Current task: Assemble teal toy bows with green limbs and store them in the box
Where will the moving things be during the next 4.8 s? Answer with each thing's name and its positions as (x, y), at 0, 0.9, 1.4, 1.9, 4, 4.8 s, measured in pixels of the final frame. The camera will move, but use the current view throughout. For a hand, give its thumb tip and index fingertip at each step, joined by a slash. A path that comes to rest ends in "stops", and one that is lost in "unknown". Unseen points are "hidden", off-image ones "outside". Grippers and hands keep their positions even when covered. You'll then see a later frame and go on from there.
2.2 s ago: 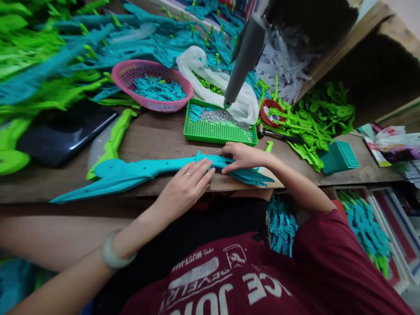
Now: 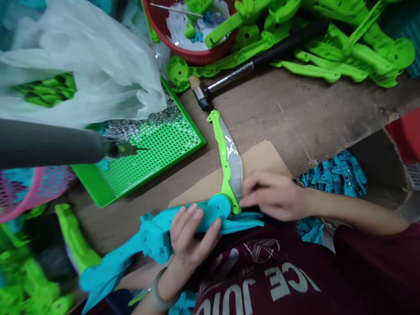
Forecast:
teal toy bow with green limbs: (155, 236) (159, 233) (146, 247) (129, 256) (165, 231) (175, 224)
left hand: (216, 223)/(221, 218) (222, 226)/(228, 213) (201, 262)/(205, 238) (141, 200)/(149, 173) (171, 265)/(182, 242) (176, 248)/(177, 236)
right hand: (253, 197)/(242, 207) (225, 177)/(203, 150) unknown

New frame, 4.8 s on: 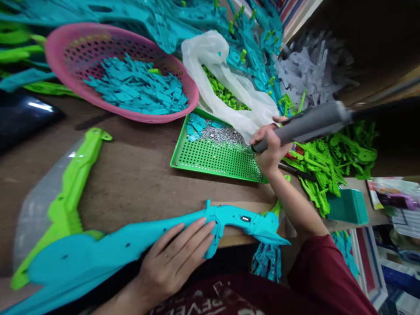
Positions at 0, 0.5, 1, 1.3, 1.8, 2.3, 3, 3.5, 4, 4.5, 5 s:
teal toy bow with green limbs: (211, 222) (209, 224) (208, 225) (206, 226) (206, 226) (206, 226) (206, 226) (206, 226) (205, 217) (216, 227) (205, 245)
grey electric screwdriver: (305, 125) (297, 313) (316, 288) (402, 169) (365, 172) (351, 169) (350, 160) (350, 154) (341, 152) (340, 137) (274, 159)
small teal cover piece: hidden hidden hidden hidden hidden (242, 147) (255, 198) (255, 219) (256, 220) (249, 233) (249, 233)
left hand: (205, 248)/(214, 235) (203, 250)/(213, 236) (201, 257)/(212, 239) (221, 167)/(227, 162) (208, 124)/(206, 130) (244, 147)/(232, 144) (253, 193)/(242, 192) (255, 218)/(246, 219) (249, 224)/(250, 220) (265, 239)/(277, 225) (251, 254)/(267, 252)
right hand: (276, 127)/(281, 119) outside/(231, 274) outside/(227, 274) (353, 166)/(351, 153) (322, 166)/(334, 154) (317, 166)/(321, 166) unknown

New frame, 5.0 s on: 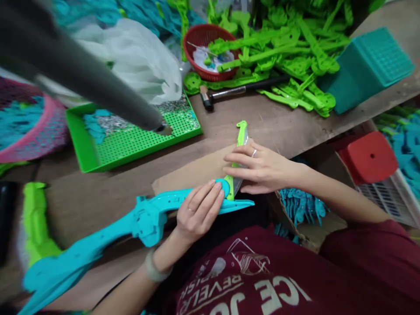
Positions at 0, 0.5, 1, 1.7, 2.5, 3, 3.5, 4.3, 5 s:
teal toy bow with green limbs: (148, 220) (141, 224) (137, 220) (139, 213) (138, 213) (139, 213) (142, 212) (141, 213) (135, 214)
left hand: (217, 204)/(228, 196) (207, 219)/(216, 216) (207, 217)/(214, 218) (210, 209)/(219, 207) (206, 216)/(214, 211) (205, 216)/(214, 211) (210, 211)/(218, 205) (211, 215)/(219, 205) (209, 214)/(217, 202)
right hand: (241, 182)/(228, 171) (250, 167)/(245, 164) (230, 255)/(221, 218) (235, 187)/(218, 178) (235, 244)/(224, 218) (233, 252)/(225, 214) (224, 249)/(223, 212) (228, 193)/(220, 182) (225, 202)/(229, 182)

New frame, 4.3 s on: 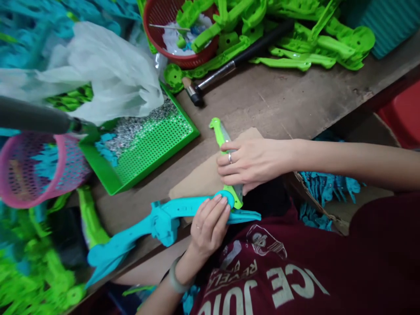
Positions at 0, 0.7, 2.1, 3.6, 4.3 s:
teal toy bow with green limbs: (163, 222) (153, 229) (170, 223) (152, 225) (161, 225)
left hand: (226, 217)/(231, 209) (223, 217)/(229, 205) (227, 226)/(230, 219) (212, 230)/(228, 214) (216, 227)/(225, 215)
right hand: (239, 193)/(228, 183) (237, 205)/(238, 181) outside unknown

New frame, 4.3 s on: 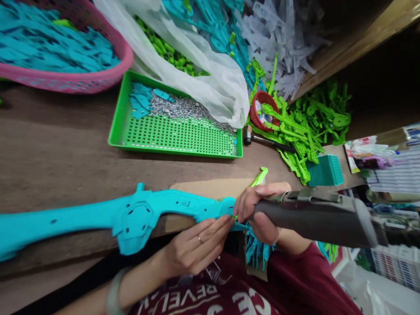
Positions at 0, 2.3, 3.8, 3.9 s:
teal toy bow with green limbs: (135, 220) (150, 216) (148, 219) (146, 217)
grey electric screwdriver: (312, 217) (301, 112) (322, 128) (319, 101)
left hand: (219, 245)/(229, 236) (226, 239)/(233, 229) (210, 223)/(209, 204) (203, 225)/(206, 203)
right hand: (253, 222)/(267, 196) (253, 120)/(256, 110) (220, 160)/(214, 125) (241, 112)/(243, 96)

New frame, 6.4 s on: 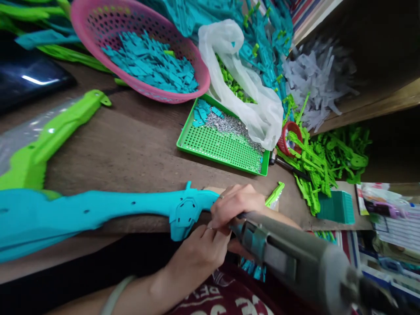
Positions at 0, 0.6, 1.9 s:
grey electric screwdriver: (292, 258) (297, 113) (359, 277)
left hand: (217, 236)/(229, 230) (251, 249)/(248, 244) (255, 241)/(254, 239)
right hand: (237, 239)/(221, 237) (266, 111)/(267, 108) (302, 257)/(314, 237)

